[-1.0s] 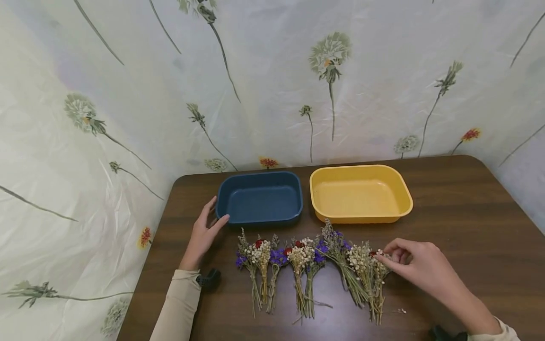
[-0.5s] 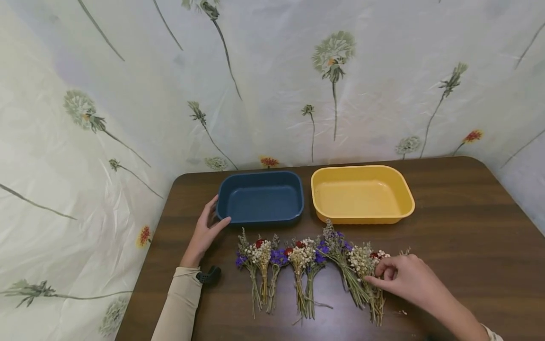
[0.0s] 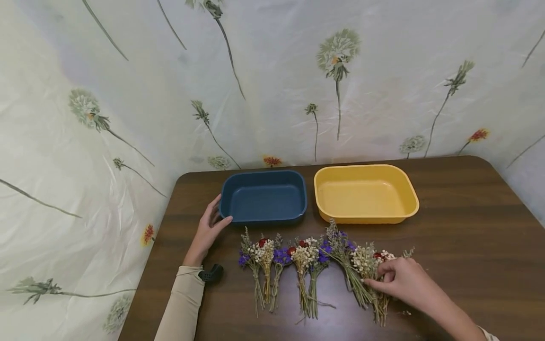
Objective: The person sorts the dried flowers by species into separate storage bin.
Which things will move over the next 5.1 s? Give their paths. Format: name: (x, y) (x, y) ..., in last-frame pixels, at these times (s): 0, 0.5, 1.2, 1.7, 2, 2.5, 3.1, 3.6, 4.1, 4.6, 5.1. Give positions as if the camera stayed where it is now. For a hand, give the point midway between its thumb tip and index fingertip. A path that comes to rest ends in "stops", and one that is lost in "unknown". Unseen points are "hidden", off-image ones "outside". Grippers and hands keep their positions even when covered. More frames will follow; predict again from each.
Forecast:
white dried flower bunch: (368, 273) (369, 270) (370, 265) (360, 255) (350, 247) (333, 228) (312, 205) (294, 193) (284, 188) (278, 192) (276, 196)
right hand: (378, 279) (379, 273) (382, 271) (371, 262) (362, 248) (343, 230) (322, 207) (307, 195) (296, 191) (291, 196) (291, 200)

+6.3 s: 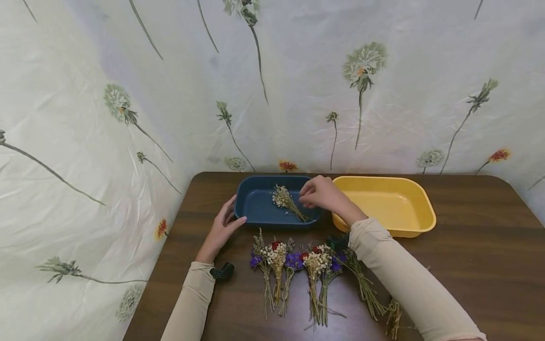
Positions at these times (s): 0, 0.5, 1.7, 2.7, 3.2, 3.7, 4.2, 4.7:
white and red dried flower bunch: (314, 273) (314, 273) (314, 273) (315, 273) (315, 270) (314, 271) (315, 267) (316, 260)
right hand: (309, 197) (320, 206) (331, 261) (319, 285) (320, 283) (322, 284) (324, 282) (324, 272)

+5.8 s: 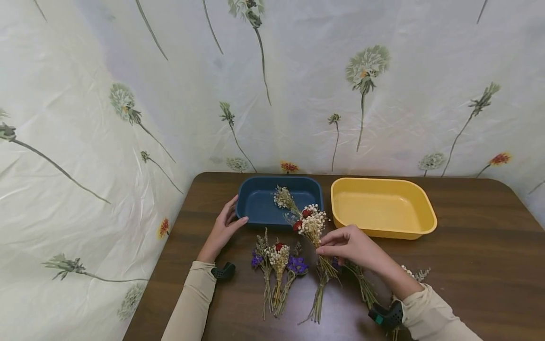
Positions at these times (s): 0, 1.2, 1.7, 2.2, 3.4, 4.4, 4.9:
white and red dried flower bunch: (315, 236) (296, 207) (288, 202) (283, 205) (280, 209) stops
right hand: (327, 246) (311, 215) (304, 205) (298, 207) (297, 212) (299, 211) (298, 231)

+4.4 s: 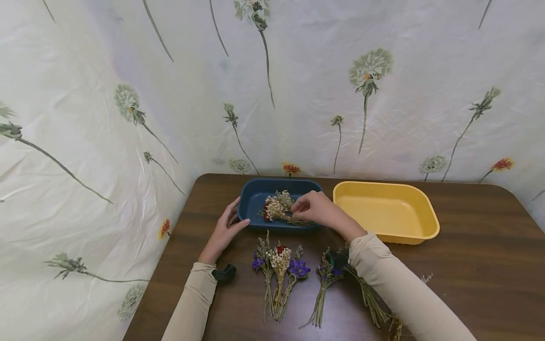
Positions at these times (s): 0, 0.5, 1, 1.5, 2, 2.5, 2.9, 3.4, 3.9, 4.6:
right hand: (302, 212) (302, 232) (301, 257) (293, 278) (289, 284) (290, 283) (292, 281) stops

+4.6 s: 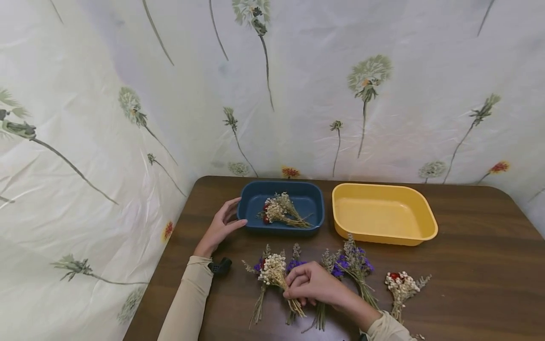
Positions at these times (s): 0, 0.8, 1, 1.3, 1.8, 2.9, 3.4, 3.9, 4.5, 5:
white and red dried flower bunch: (279, 279) (289, 272) (291, 264) (295, 247) (302, 223) (287, 212) stops
right hand: (294, 287) (309, 281) (310, 272) (313, 253) (318, 229) (304, 213) (303, 217) (303, 217) (315, 211) (345, 222)

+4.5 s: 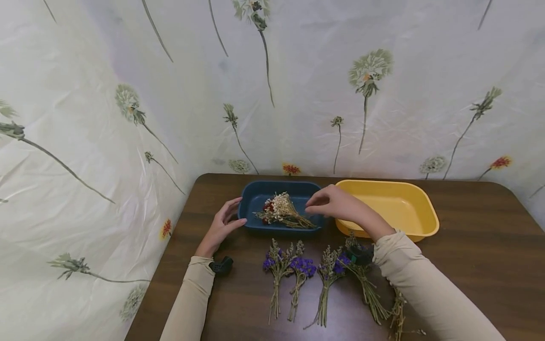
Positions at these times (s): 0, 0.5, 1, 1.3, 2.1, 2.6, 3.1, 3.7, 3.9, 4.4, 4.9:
white and red dried flower bunch: (399, 302) (399, 302) (399, 302) (399, 302) (399, 302) (392, 294) (392, 292) (387, 280) (377, 272) (361, 264) (341, 259)
right hand: (316, 209) (347, 218) (372, 245) (385, 257) (403, 287) (399, 296) (402, 290) (402, 281) (400, 275) (388, 261) (371, 247)

